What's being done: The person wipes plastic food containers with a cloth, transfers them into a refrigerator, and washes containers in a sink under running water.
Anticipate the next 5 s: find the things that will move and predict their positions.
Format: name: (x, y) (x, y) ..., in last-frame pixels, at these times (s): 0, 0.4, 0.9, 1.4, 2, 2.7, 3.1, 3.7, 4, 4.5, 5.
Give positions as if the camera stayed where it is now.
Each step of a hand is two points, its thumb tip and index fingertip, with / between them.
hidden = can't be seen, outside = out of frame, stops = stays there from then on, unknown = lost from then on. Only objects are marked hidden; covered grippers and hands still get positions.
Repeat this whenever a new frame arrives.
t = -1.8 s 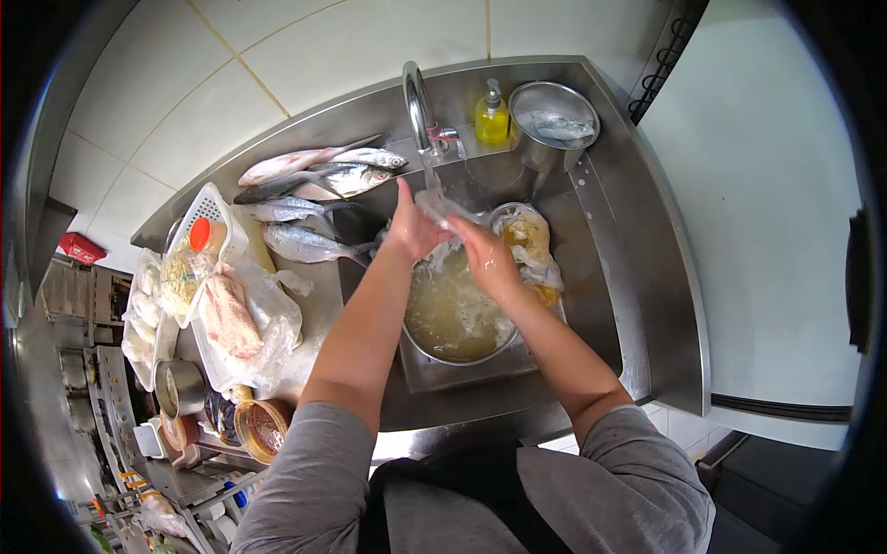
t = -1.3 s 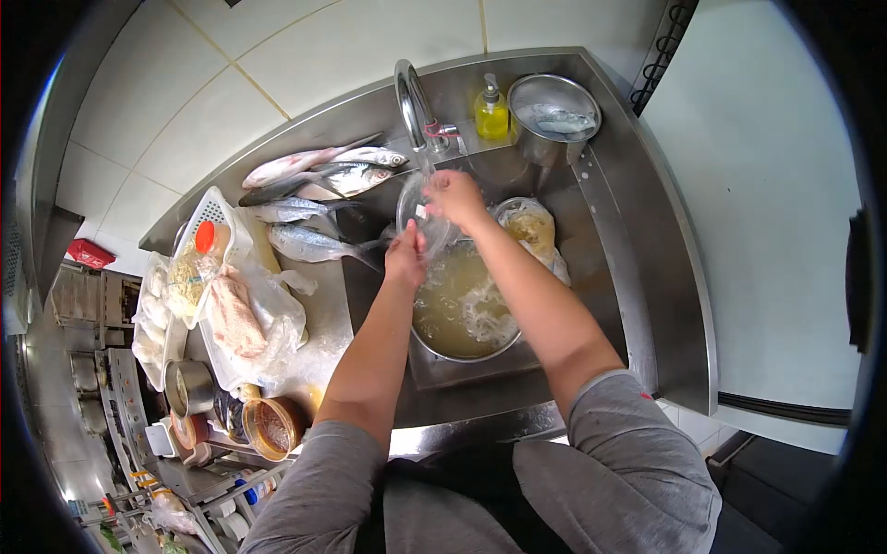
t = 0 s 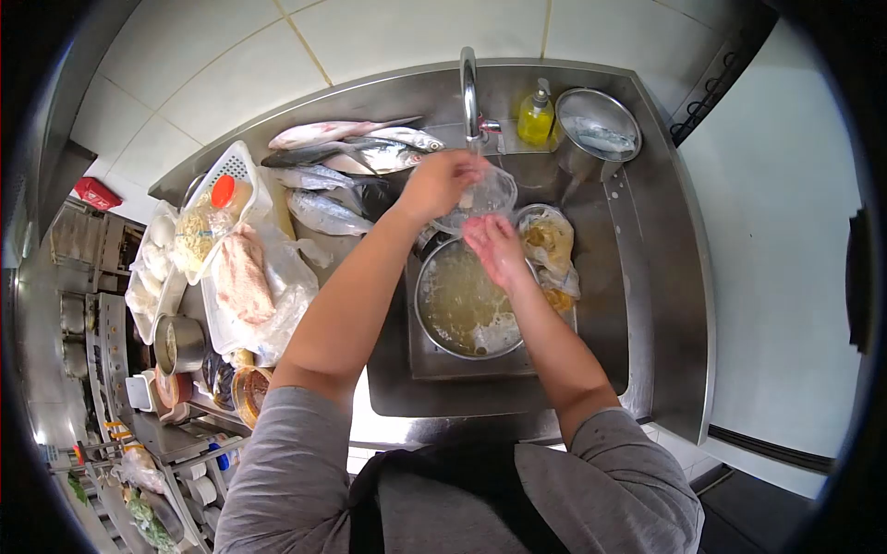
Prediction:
clear round plastic lid: (474, 197) (467, 203) (483, 217) (463, 202) (442, 349) (200, 390) (206, 375) stops
light green cloth: hidden (300, 424) (300, 424) (300, 424) (300, 424) (300, 431) (366, 391) (458, 191) (489, 180) (483, 314) (480, 317)
left hand: (473, 176)/(477, 169) (447, 212)/(454, 221) (466, 192)/(474, 191) (410, 358)/(403, 323) (313, 473)/(310, 462) (197, 432)/(184, 421) (209, 407)/(192, 395) (416, 251)/(413, 231) (471, 181)/(468, 177) (439, 297)/(451, 298) (462, 306)/(472, 313)
right hand: (492, 215)/(486, 214) (454, 177)/(449, 172) (515, 229)/(508, 231) (490, 189)/(484, 191) (437, 376)/(439, 363) (297, 432)/(291, 421) (364, 382)/(365, 370) (456, 158)/(463, 164) (513, 138)/(508, 140) (488, 283)/(499, 288) (477, 296)/(483, 302)

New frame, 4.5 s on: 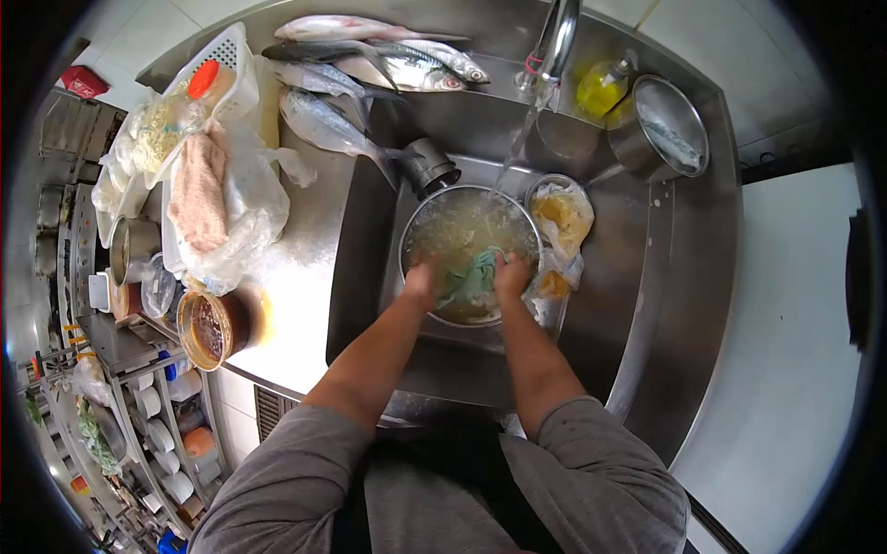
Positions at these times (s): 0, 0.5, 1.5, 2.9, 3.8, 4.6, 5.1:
light green cloth: (473, 277) (468, 279) hidden (446, 294) (453, 336) (423, 381) (436, 360)
left hand: (431, 248)/(443, 251) (452, 264)/(460, 273) (450, 268)/(452, 262) (451, 326)/(458, 304) (447, 374)/(463, 360) (421, 418)/(417, 411) (438, 346)/(429, 338)
right hand: (488, 246)/(498, 254) (472, 257)/(477, 265) (546, 119)/(564, 108) (406, 281)/(414, 229) (448, 350)/(433, 319) (415, 375)/(394, 358) (450, 322)/(453, 317)

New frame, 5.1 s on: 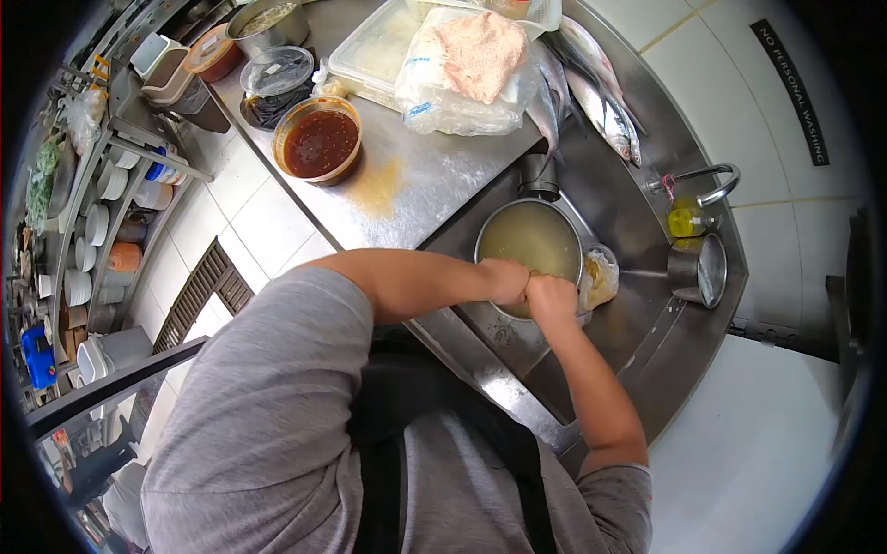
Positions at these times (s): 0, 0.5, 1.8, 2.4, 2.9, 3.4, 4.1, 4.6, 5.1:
light green cloth: (517, 308) (518, 303) (438, 304) (173, 219) (177, 211) (325, 98) (334, 99) (345, 163) (356, 156)
open plastic tub of red sauce: (319, 141) (319, 141) (319, 141) (319, 141) (319, 141) (319, 141) (320, 145) (315, 145) (298, 148)
left hand: (522, 299)/(511, 291) (514, 325)/(498, 325) (432, 312)/(445, 281) (178, 193)/(186, 196) (169, 175)/(178, 176) (267, 129)/(277, 118) (318, 101)/(331, 102) (309, 102)/(320, 103) (278, 125)/(286, 116)
right hand: (533, 290)/(536, 287) (515, 315)/(519, 296) (438, 323)/(446, 292) (232, 258)/(239, 242) (183, 246)/(206, 222) (334, 108)/(326, 100) (344, 103)/(335, 104) (351, 174)/(349, 159) (361, 148)/(357, 137)

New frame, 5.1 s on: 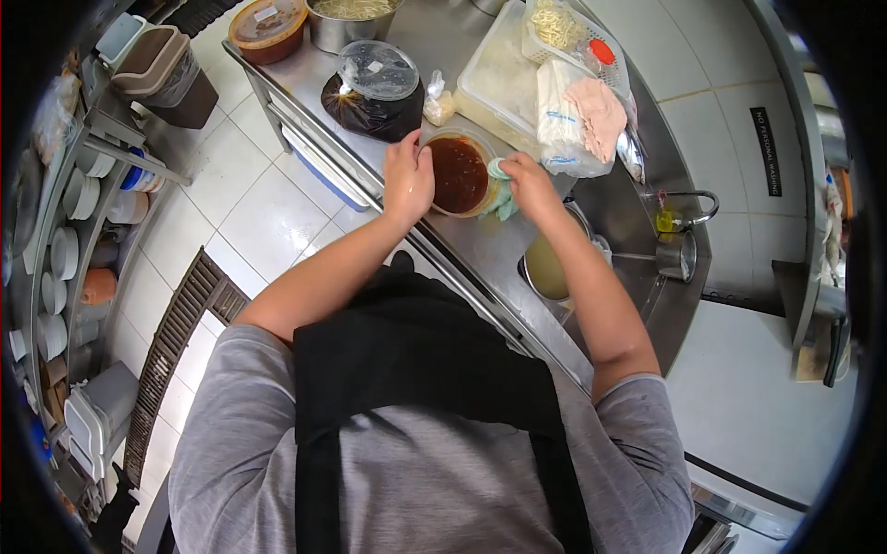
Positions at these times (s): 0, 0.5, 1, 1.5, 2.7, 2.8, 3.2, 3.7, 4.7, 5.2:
light green cloth: (500, 186) (494, 157) (487, 218) (499, 183) (496, 231) (502, 227) (503, 226) (479, 239) (496, 233) (485, 230)
open plastic tub of red sauce: (456, 173) (453, 177) (454, 185) (458, 185) (467, 196) (469, 198) (465, 196) (465, 191) (461, 190) (458, 185)
left hand: (426, 143)/(426, 132) (478, 142)/(476, 148) (456, 131)/(456, 135) (442, 135)/(443, 132) (434, 156)/(436, 144) (453, 144)/(449, 138) (472, 152)/(476, 160) (427, 184)/(425, 168) (431, 169)/(423, 153) (436, 165)/(445, 156)
right hand: (507, 179)/(501, 168) (509, 172)/(497, 162) (491, 231)/(490, 218) (505, 176)/(501, 167) (505, 236)/(504, 226) (515, 225)/(511, 215) (509, 239)/(504, 228) (478, 251)/(485, 235) (495, 236)/(501, 221) (484, 233)/(489, 217)

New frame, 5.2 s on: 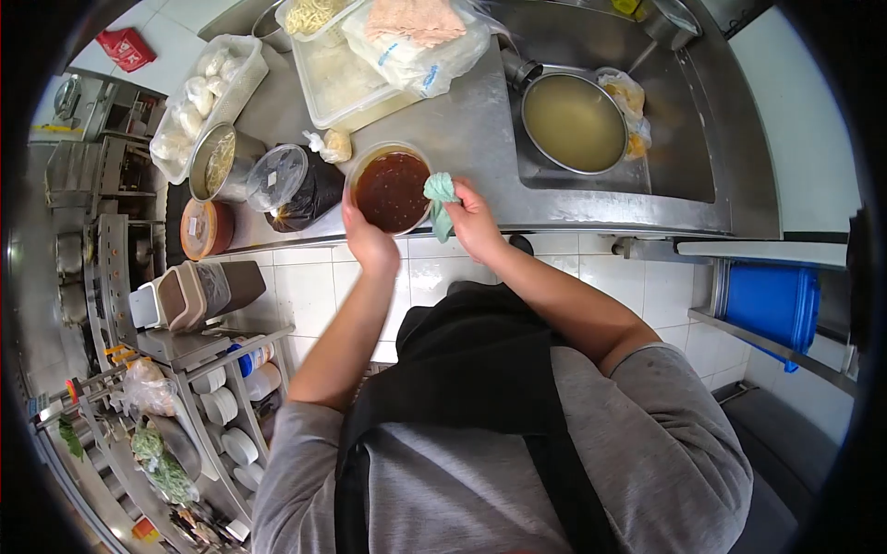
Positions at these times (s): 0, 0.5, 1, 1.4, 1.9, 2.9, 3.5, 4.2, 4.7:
light green cloth: (441, 198) (435, 193) (441, 185) (442, 190) (438, 206) (573, 133) (572, 129) (563, 130) (565, 141)
left hand: (355, 199)/(360, 181) (356, 151)/(371, 146) (330, 174)/(327, 167) (350, 185)/(347, 195) (373, 221)/(384, 234) (555, 141)/(552, 135) (563, 125)/(567, 136) (559, 132)/(561, 138) (557, 145)/(549, 124)
right hand: (443, 200)/(432, 186) (440, 198)/(428, 183) (446, 187)/(434, 175) (446, 193)/(436, 180) (442, 210)/(430, 195) (585, 131)/(577, 122) (570, 116)/(572, 122) (569, 122)/(575, 131) (577, 141)/(585, 146)

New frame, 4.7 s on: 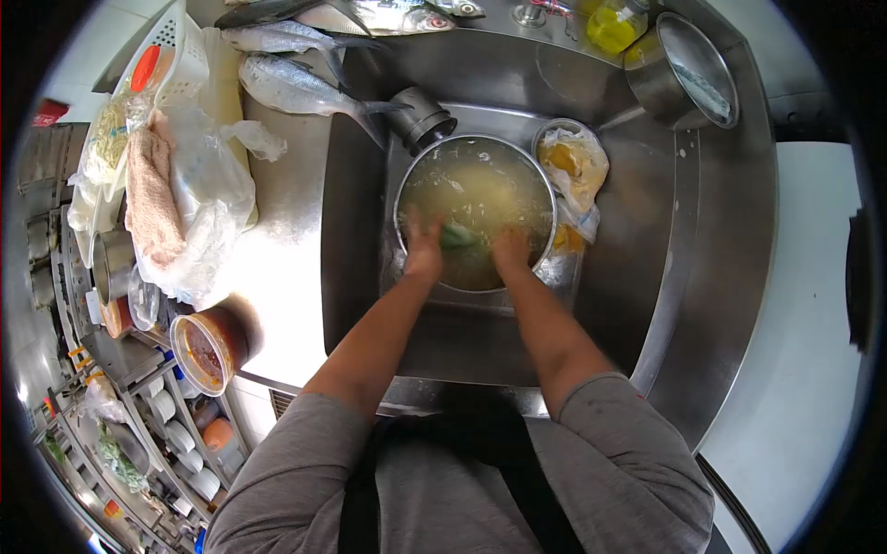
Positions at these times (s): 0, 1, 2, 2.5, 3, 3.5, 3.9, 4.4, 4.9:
light green cloth: (459, 235) (475, 215) (436, 300) (411, 354) (443, 351) (469, 348) (410, 405) (296, 513) outside
left hand: (440, 247)/(436, 216) (437, 192)/(459, 197) (476, 277)/(469, 273) (438, 375)/(431, 384) (434, 414)/(440, 401) (479, 363)/(471, 342) (421, 420)/(422, 371) (261, 441)/(272, 437) (168, 352)/(185, 330)
right hand: (481, 231)/(494, 236) (460, 208)/(466, 210) (427, 218)/(429, 232) (427, 371)/(410, 314) (358, 370)/(353, 328) (464, 295)/(456, 308) (389, 414)/(392, 394) (300, 529)/(308, 526) outside

